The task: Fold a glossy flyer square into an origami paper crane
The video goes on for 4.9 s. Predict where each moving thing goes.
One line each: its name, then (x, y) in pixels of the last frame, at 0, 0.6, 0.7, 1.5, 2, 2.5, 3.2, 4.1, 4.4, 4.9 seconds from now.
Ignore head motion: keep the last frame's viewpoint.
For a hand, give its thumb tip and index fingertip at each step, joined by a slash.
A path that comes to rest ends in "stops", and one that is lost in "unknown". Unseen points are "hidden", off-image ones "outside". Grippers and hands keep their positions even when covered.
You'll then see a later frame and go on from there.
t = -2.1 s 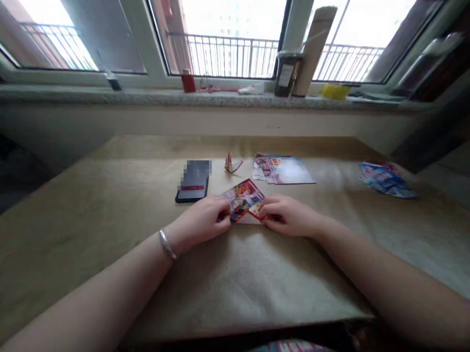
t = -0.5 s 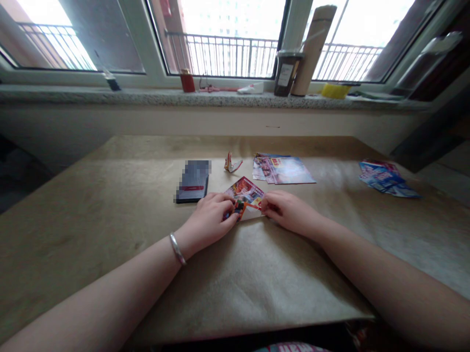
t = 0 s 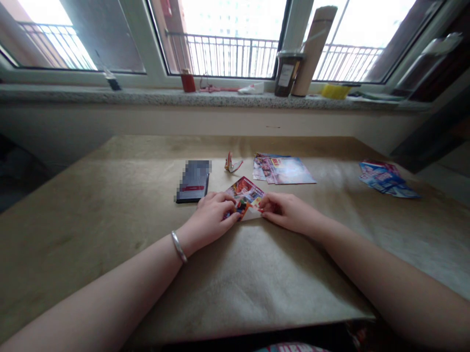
left hand: (241, 215)/(236, 218) (241, 217)/(233, 222) (240, 217)/(233, 222) (238, 217)/(236, 209) (234, 219)/(237, 209) (239, 218)/(233, 215) (239, 214)/(235, 220) (237, 212)/(240, 201) (240, 218)/(247, 213) (238, 220)/(245, 214)
right hand: (265, 215)/(261, 212) (265, 218)/(264, 220) (264, 218)/(262, 220) (262, 219)/(261, 220) (261, 218)/(261, 214) (262, 216)/(270, 218) (262, 219)/(270, 220) (260, 220)/(257, 216) (260, 219)/(257, 215) (261, 220)/(262, 216)

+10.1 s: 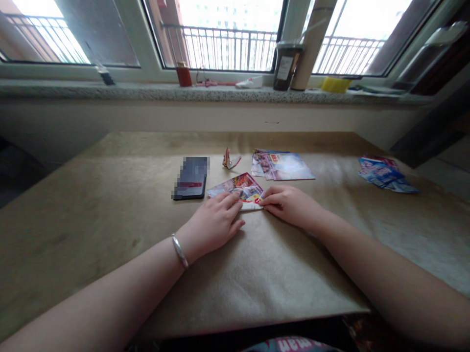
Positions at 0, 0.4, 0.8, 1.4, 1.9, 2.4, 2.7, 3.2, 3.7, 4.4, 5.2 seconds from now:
left hand: (244, 222)/(244, 206) (247, 227)/(250, 206) (248, 228)/(249, 205) (249, 231)/(252, 207) stops
right hand: (265, 207)/(260, 207) (264, 206)/(260, 207) (266, 207)/(260, 208) (267, 208)/(258, 210) (267, 210)/(258, 211) (261, 212)/(257, 213) (266, 209)/(265, 212) (276, 208)/(272, 213) (284, 205)/(280, 211) (268, 211)/(263, 213) (262, 210)/(255, 213)

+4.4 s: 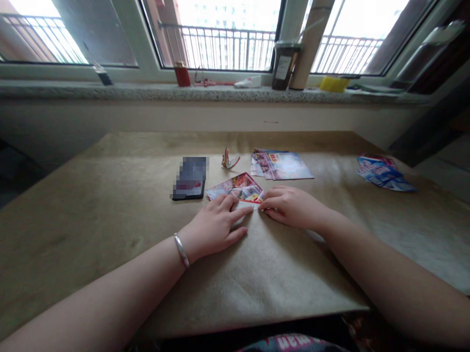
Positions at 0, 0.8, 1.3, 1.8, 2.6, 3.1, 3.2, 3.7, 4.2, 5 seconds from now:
left hand: (246, 229)/(252, 210) (246, 230)/(253, 210) (248, 227)/(255, 208) (242, 217)/(247, 214) (239, 213)/(236, 216) (236, 214)/(234, 218) (234, 216)/(233, 218) (227, 217)/(230, 222) (224, 216)/(225, 220) (237, 223)/(239, 214)
right hand: (268, 210)/(262, 212) (261, 210)/(255, 212) (260, 210)/(256, 214) (261, 212)/(256, 214) (263, 212)/(257, 214) (266, 213)/(260, 215) (266, 213)/(260, 215) (267, 212)/(262, 215) (276, 211)/(270, 215) (285, 203)/(281, 207)

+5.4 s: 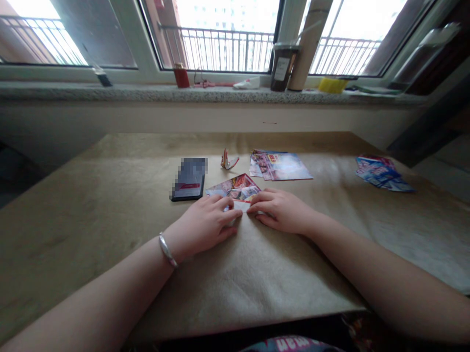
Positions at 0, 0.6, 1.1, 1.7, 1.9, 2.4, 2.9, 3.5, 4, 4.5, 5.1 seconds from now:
partly folded colorful flyer square: (241, 193) (241, 193) (246, 201) (245, 201) (244, 201) (244, 198) (244, 198) (244, 198) (247, 197) (251, 198) (253, 199)
left hand: (236, 229)/(242, 216) (237, 229)/(242, 213) (236, 224)/(236, 216) (233, 214)/(235, 204) (232, 213)/(235, 202) (241, 227)/(247, 210) (241, 230)/(245, 209) (239, 229)/(242, 211) (239, 225)/(246, 207) (239, 224)/(248, 214) (238, 221)/(248, 221)
right hand: (259, 217)/(249, 216) (266, 206)/(263, 208) (265, 211)/(255, 204) (265, 219)/(251, 209) (265, 218)/(250, 210) (258, 218)/(251, 209) (266, 205)/(254, 202) (266, 205)/(255, 203) (263, 210)/(260, 213) (264, 212)/(260, 214) (260, 209)/(260, 209)

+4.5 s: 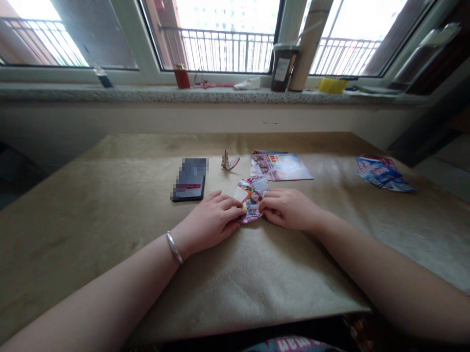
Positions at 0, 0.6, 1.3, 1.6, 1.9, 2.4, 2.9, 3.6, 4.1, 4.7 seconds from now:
right hand: (266, 212)/(262, 215) (261, 209)/(261, 209) (263, 202)/(269, 205) (264, 198)/(270, 201) (264, 194)/(267, 198) (265, 194)/(268, 196) (262, 197)/(261, 196) (257, 212)/(254, 209) (259, 207)/(258, 204) (254, 204)/(256, 205)

